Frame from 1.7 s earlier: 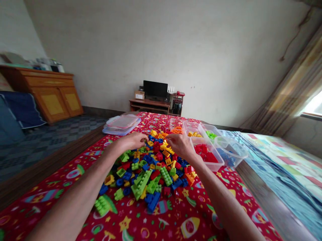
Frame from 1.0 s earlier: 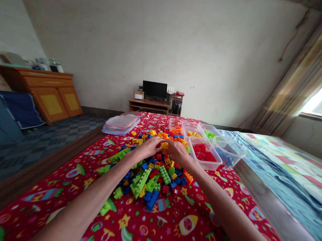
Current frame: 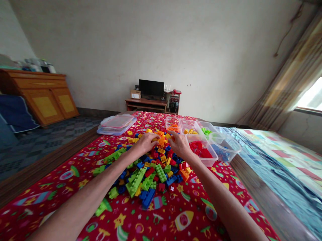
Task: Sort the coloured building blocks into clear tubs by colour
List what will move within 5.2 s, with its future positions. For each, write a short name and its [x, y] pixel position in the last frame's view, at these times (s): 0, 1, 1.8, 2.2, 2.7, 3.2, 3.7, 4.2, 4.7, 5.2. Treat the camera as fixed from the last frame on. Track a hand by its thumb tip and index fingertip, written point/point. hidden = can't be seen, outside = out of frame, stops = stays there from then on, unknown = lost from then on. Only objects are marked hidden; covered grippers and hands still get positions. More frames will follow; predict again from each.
small yellow block: [168, 136] [169, 136] [185, 131] [192, 130] hidden hidden hidden hidden hidden hidden
heap of mixed coloured blocks: [147, 165] [147, 165] [147, 165] [147, 165] [147, 165] [147, 165] [143, 166] [146, 161] [150, 162] [154, 165]
left hand: [157, 141]/[160, 140] [159, 137]/[160, 131] [157, 141]/[159, 142] [155, 140]/[158, 142] [155, 140]/[157, 142] [145, 132]/[149, 128] [113, 229]/[115, 176] [157, 180]/[163, 161] [154, 151]/[152, 134] [102, 187]/[98, 162]
right hand: [170, 139]/[167, 132] [167, 140]/[165, 140] [184, 135]/[183, 136] [192, 123]/[193, 122] [172, 137]/[168, 136] [159, 150]/[158, 149] [162, 146]/[162, 149] [166, 144]/[164, 146] [173, 142]/[170, 146] [171, 141]/[168, 145]

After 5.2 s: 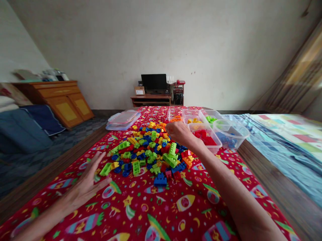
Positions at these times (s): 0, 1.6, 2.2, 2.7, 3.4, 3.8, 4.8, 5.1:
left hand: [112, 175]/[106, 153] [152, 135]/[156, 133] [153, 138]/[157, 137] [148, 140]/[157, 138] [155, 133]/[153, 122] [158, 132]/[153, 129] [155, 138]/[157, 133] [153, 134]/[154, 128]
right hand: [171, 131]/[169, 135] [171, 134]/[164, 133] [165, 145]/[164, 144] [165, 135]/[164, 135] [164, 135]/[157, 133] [156, 141]/[151, 138] [220, 112]/[218, 111] [183, 122]/[180, 126]

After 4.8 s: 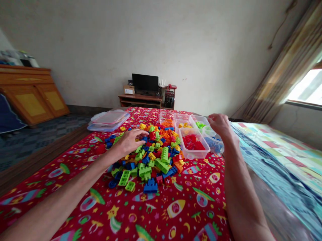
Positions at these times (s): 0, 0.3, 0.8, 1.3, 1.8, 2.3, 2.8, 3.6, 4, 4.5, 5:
small blue block: hidden hidden hidden [145, 143] [149, 139] [182, 117] [196, 126] [216, 138] stops
lime green blocks: [165, 154] [165, 154] [165, 154] [165, 154] [165, 154] [165, 154] [165, 154] [158, 151] [158, 143] [151, 146] [181, 127]
left hand: [147, 142]/[149, 136] [145, 137]/[146, 131] [138, 138]/[144, 130] [146, 147]/[151, 141] [150, 140]/[153, 130] [144, 136]/[149, 134] [140, 137]/[144, 136] [143, 145]/[148, 138] [149, 141]/[149, 132] [150, 136]/[153, 134] [147, 137]/[150, 137]
right hand: [210, 119]/[207, 118] [176, 127]/[173, 130] [144, 165]/[145, 157] [152, 140]/[154, 140] [148, 146]/[147, 141] [183, 122]/[181, 120] unknown

